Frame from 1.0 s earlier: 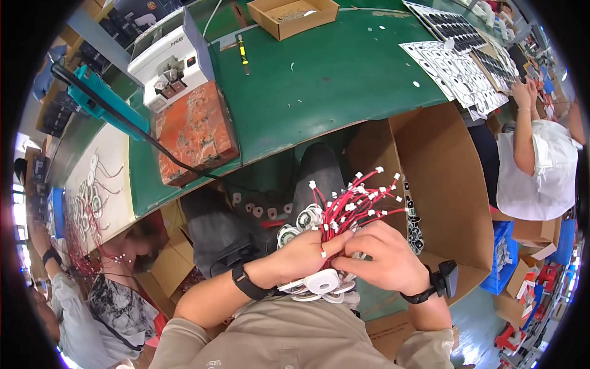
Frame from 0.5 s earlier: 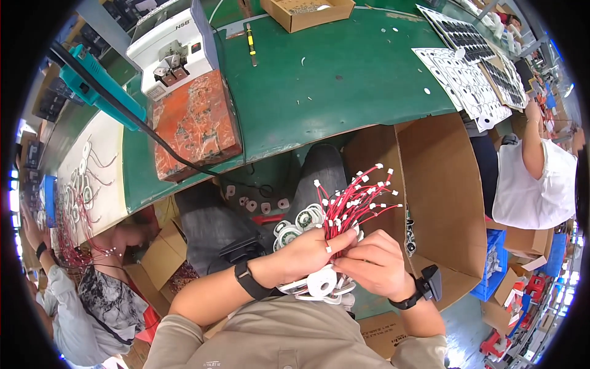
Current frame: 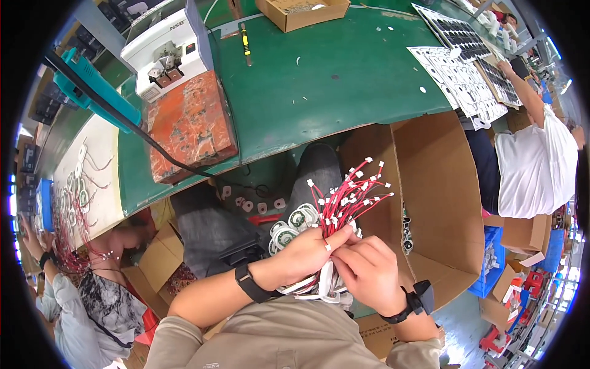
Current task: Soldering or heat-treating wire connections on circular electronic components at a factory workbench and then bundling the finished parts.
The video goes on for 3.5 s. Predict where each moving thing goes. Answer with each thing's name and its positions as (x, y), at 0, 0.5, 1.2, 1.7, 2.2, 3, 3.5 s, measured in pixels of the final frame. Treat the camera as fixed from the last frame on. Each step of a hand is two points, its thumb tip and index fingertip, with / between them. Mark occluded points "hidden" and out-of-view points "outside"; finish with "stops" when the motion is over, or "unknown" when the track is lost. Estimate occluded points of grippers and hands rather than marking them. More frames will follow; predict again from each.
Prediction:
bundle of white circular components with red wires: (324, 234) (326, 232) (327, 235) (330, 242) (327, 265) (324, 234) (326, 245)
left hand: (350, 227)/(358, 244) (344, 221)/(356, 240) (347, 229)/(353, 245) (348, 241)/(355, 254) (337, 287)/(348, 287) (340, 220)/(348, 245) (336, 243)/(347, 260)
right hand: (336, 260)/(336, 253) (339, 249)/(344, 244) (348, 247)/(353, 236) (346, 277)/(357, 272) (390, 257)/(404, 259) (341, 279)/(351, 273) (349, 283)/(351, 272)

